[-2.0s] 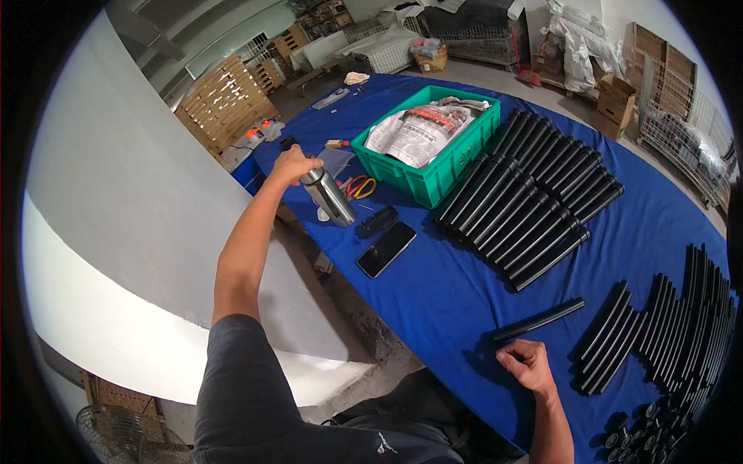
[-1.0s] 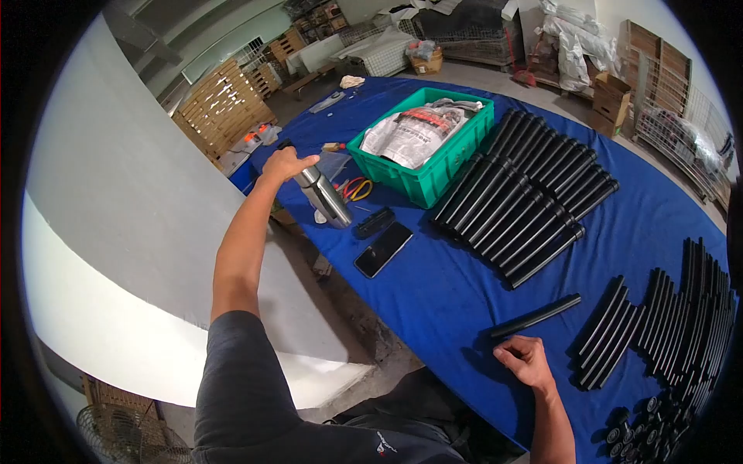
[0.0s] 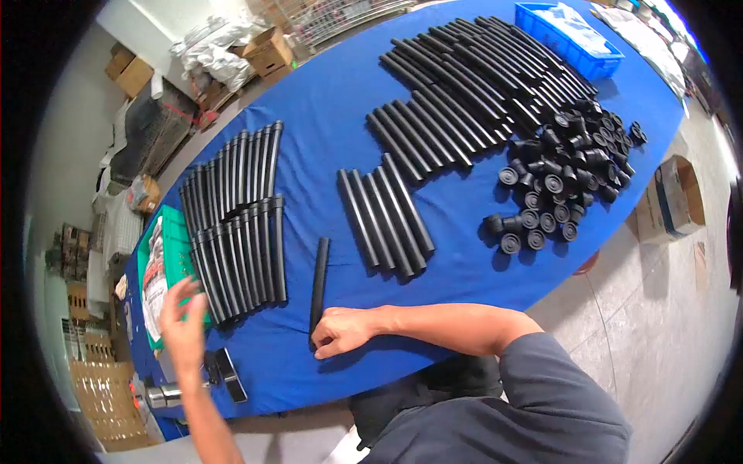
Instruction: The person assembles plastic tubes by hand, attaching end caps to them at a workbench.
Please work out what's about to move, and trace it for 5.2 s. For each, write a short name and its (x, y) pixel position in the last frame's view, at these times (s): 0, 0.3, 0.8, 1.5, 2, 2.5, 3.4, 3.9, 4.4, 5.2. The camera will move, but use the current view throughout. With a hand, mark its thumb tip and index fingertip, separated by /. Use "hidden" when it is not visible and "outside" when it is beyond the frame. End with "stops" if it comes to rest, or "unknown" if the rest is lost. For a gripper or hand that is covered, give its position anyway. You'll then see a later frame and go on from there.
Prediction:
black plastic tube: (319, 290) (319, 290) (319, 290) (319, 290) (319, 290) (319, 290) (319, 290) (313, 292) (305, 293) (282, 342)
black plastic end cap: (493, 224) (493, 224) (482, 216) (467, 206) (467, 192) hidden hidden hidden hidden (291, 370)
black plastic end cap: (512, 224) (512, 224) (496, 214) (471, 201) (475, 162) (480, 159) (464, 196) (460, 202) stops
left hand: (199, 297)/(188, 279) (510, 272)/(495, 219) (516, 258)/(507, 210) (479, 236)/(477, 210) (472, 212)/(475, 198) (482, 173)/(486, 162) (462, 209)/(462, 186) (371, 225)/(359, 211) (313, 294)/(304, 290) (265, 350)/(277, 347)
right hand: (321, 358)/(331, 349) (322, 354)/(326, 348) (324, 355)/(334, 349) (328, 354)/(332, 346) (328, 354)/(335, 343) (322, 357)/(332, 347) (336, 341)/(329, 339) (322, 354)/(316, 353) (314, 351)/(340, 342) (307, 348)/(281, 317)

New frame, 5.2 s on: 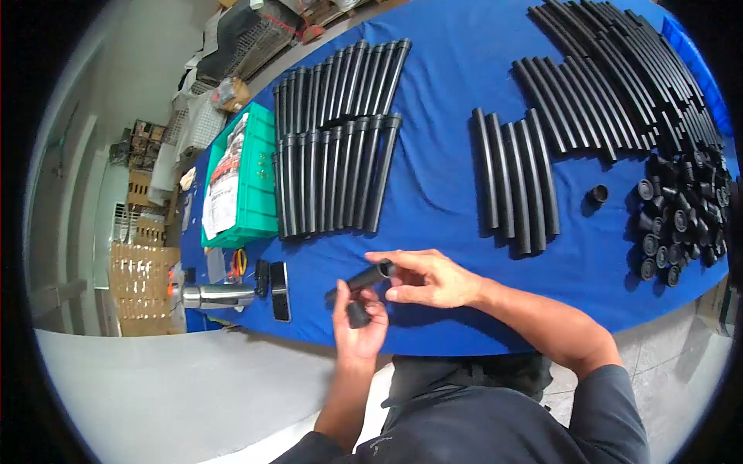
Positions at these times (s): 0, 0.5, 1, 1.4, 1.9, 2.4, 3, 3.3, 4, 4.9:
black plastic tube: (360, 282) (382, 283) (383, 293) (323, 284) (341, 273) (351, 293) (388, 312) (390, 308) (342, 258) (342, 264)
black plastic end cap: (358, 314) (382, 330) (374, 316) (366, 303) (385, 270) (410, 219) (414, 218) (414, 218) (400, 242) (396, 255)
left hand: (335, 283)/(350, 285) (360, 297)/(392, 292) (380, 306)/(372, 287) (346, 276)/(341, 264) (355, 257)/(342, 247) (323, 298)/(346, 287) (361, 328)/(384, 315) (358, 323)/(384, 310) (366, 261)/(347, 241) (373, 260)/(358, 250)
right hand: (391, 299)/(371, 254) (391, 294)/(383, 274) (393, 306)/(385, 282) (390, 323)/(389, 291) (394, 282)/(388, 253) (403, 275)/(392, 228) (387, 327)/(387, 310) (387, 325)/(391, 307) (407, 254)/(404, 232) (401, 268)/(392, 246)

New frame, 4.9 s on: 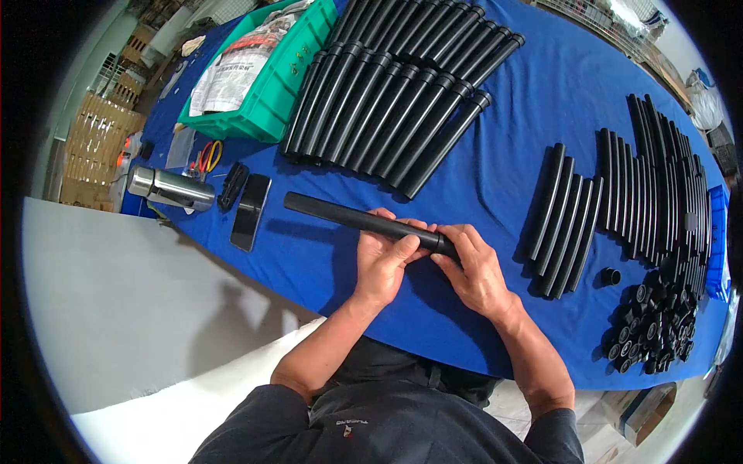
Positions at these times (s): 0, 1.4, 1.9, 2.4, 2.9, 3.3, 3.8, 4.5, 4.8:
black plastic tube: (366, 222) (386, 228) (388, 227) (384, 227) (380, 230) (379, 229) (384, 231) (392, 237) (393, 235)
black plastic end cap: (447, 245) (461, 246) (460, 248) (456, 251) (452, 257) (451, 262) (449, 260) (456, 270) (458, 268)
left hand: (414, 237)/(394, 215) (369, 225)/(375, 213) (375, 227)/(376, 211) (381, 229)/(380, 212) (381, 234)/(379, 217) (383, 234)/(379, 216) (383, 234)/(378, 215) (371, 230)/(375, 211) (374, 232)/(376, 211)
right hand: (437, 258)/(441, 231) (442, 253)/(448, 236) (436, 256)/(446, 235) (433, 257)/(445, 235) (430, 265)/(440, 241) (425, 269)/(438, 243) (424, 266)/(434, 242) (428, 277)/(435, 250) (432, 272)/(435, 250)

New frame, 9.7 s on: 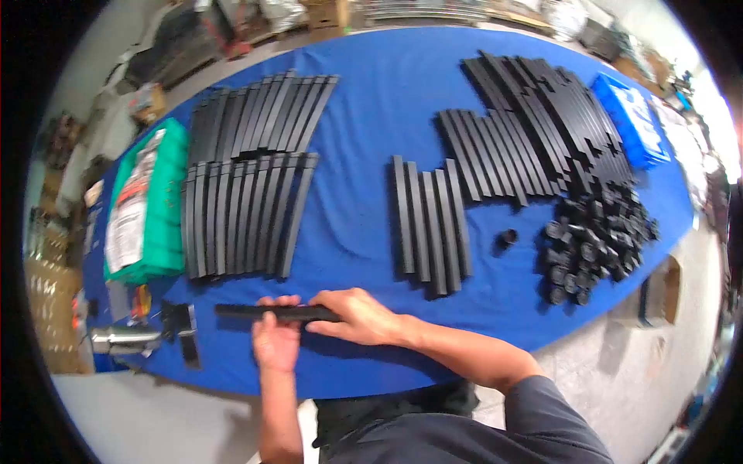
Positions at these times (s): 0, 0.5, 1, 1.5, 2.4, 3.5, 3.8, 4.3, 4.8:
left hand: (265, 316)/(269, 300) (262, 312)/(267, 298) (262, 312)/(280, 299) (262, 302)/(259, 279) (274, 316)/(270, 301) stops

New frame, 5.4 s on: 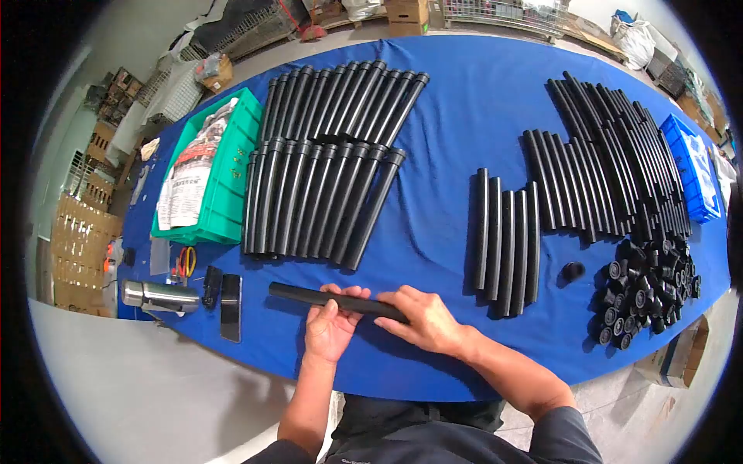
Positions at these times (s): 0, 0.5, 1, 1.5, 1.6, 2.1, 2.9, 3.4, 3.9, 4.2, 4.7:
black plastic tube: (338, 302) (338, 301) (338, 303) (347, 315) (349, 322) (290, 199) (308, 193) (318, 198) stops
black plastic end cap: (401, 314) (401, 309) (402, 310) (411, 307) (412, 310) (305, 147) (323, 144) (337, 144) stops
black plastic tube: (482, 229) (482, 229) (482, 229) (482, 229) (482, 229) (482, 229) (482, 229) (482, 229) (467, 226) (442, 211) (376, 297)
left hand: (330, 302)/(335, 289) (331, 301)/(338, 288) (329, 304)/(335, 291) (352, 329)/(350, 311) (353, 334)/(352, 315) (313, 191)/(299, 186) (324, 192)/(304, 176) (457, 252)/(468, 228) (473, 248)/(464, 220) (443, 226)/(438, 187) (368, 323)/(358, 303)
right hand: (382, 323)/(382, 299) (383, 318)/(382, 296) (382, 325)/(385, 313) (389, 315)/(386, 303) (390, 319)/(385, 298) (389, 304)/(392, 264) (387, 311)/(387, 291) (386, 324)/(386, 314) (389, 323)/(388, 314) (389, 323)/(392, 315) (405, 290)/(404, 257)

